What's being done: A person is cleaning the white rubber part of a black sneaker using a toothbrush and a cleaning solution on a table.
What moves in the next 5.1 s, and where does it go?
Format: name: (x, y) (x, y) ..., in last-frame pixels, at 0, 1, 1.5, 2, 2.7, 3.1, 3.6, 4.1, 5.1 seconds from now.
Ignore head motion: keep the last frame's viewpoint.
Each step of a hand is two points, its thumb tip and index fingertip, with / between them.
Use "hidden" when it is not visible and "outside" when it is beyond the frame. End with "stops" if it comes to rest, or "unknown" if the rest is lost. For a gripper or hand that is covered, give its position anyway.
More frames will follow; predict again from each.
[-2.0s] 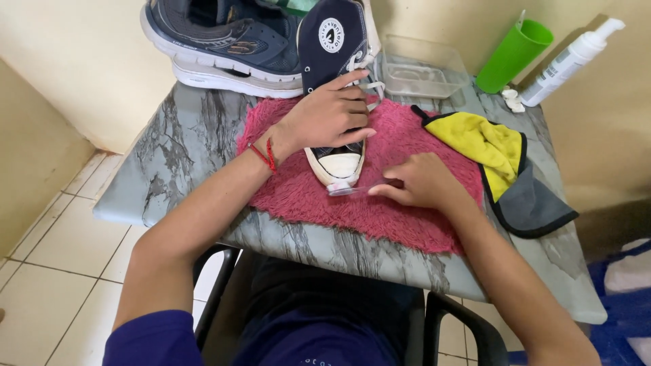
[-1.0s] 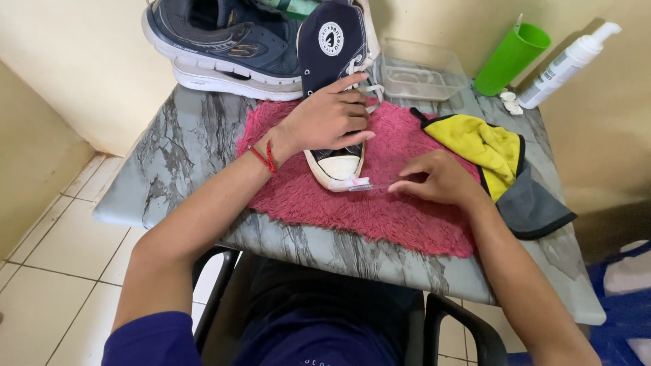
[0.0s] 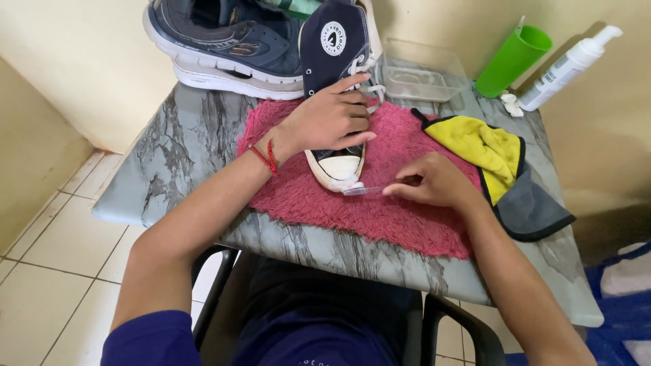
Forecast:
clear purple toothbrush: (378, 189) (373, 190) (365, 192) (363, 193) (381, 186) (371, 184) stops
right hand: (383, 194)/(394, 192) (379, 196)/(394, 191) (370, 198)/(392, 196) (368, 198)/(386, 193) (387, 190)/(402, 187) (377, 188)/(396, 189) (371, 189)/(393, 190) stops

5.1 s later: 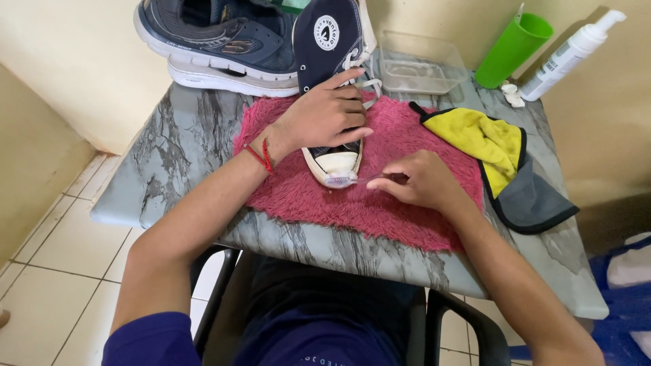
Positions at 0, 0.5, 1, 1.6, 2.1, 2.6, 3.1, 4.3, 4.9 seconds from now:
clear purple toothbrush: (364, 180) (367, 178) (368, 182) (367, 190) (368, 183) (373, 182) (368, 189) (387, 170) (386, 157)
right hand: (368, 188)/(395, 188) (372, 186)/(402, 186) (373, 189)/(404, 187) (373, 197)/(392, 194) (374, 190)/(395, 188) (378, 189)/(398, 187) (374, 195)/(399, 192) (391, 175)/(414, 178) (391, 164)/(421, 173)

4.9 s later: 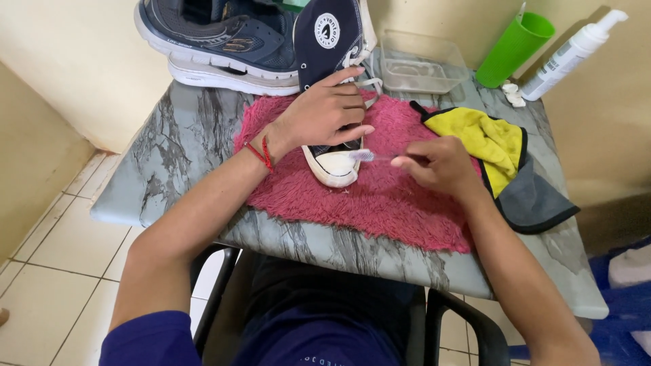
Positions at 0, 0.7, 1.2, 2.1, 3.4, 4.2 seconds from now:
clear purple toothbrush: (388, 157) (382, 156) (384, 162) (372, 167) (369, 165) (375, 159)
right hand: (392, 164)/(422, 173) (387, 160)/(421, 166) (387, 167)/(421, 173) (375, 172)/(412, 176) (373, 169)/(400, 176) (379, 166)/(405, 173)

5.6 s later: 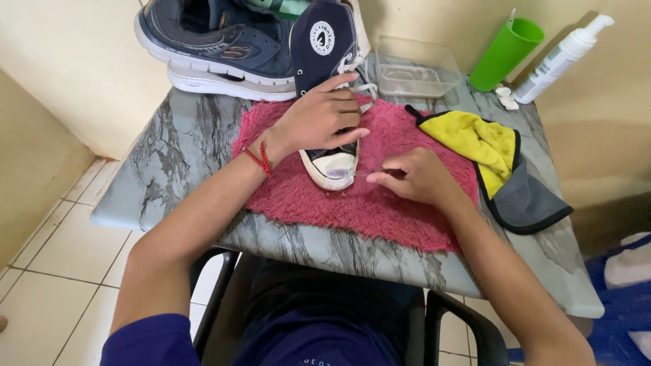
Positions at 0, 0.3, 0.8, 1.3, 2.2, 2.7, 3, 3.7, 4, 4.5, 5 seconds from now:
clear purple toothbrush: (364, 173) (378, 157) (366, 163) (359, 174) (358, 166) (359, 166) (347, 164) (346, 173) (362, 167) (371, 169) (366, 174)
right hand: (371, 179)/(388, 181) (383, 164)/(405, 170) (371, 169)/(395, 174) (367, 178)/(383, 178) (364, 174)/(383, 173) (367, 175)/(385, 171) (355, 172)/(376, 173) (352, 177)/(373, 177) (370, 174)/(390, 174) (377, 176)/(403, 180) (373, 179)/(396, 181)

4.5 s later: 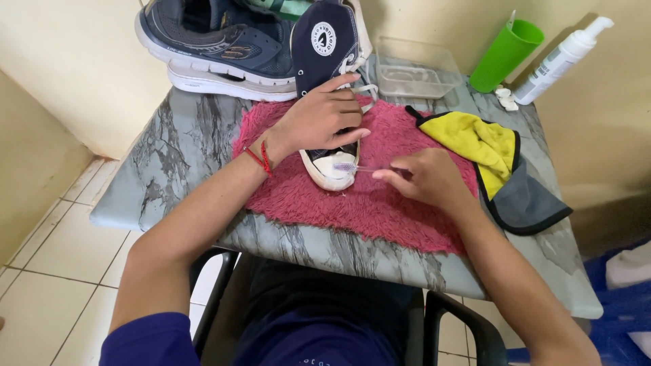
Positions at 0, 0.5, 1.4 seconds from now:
clear purple toothbrush: (371, 170) (367, 175) (358, 170)
right hand: (378, 177)/(403, 181) (373, 180)/(396, 182) (360, 178)/(397, 185)

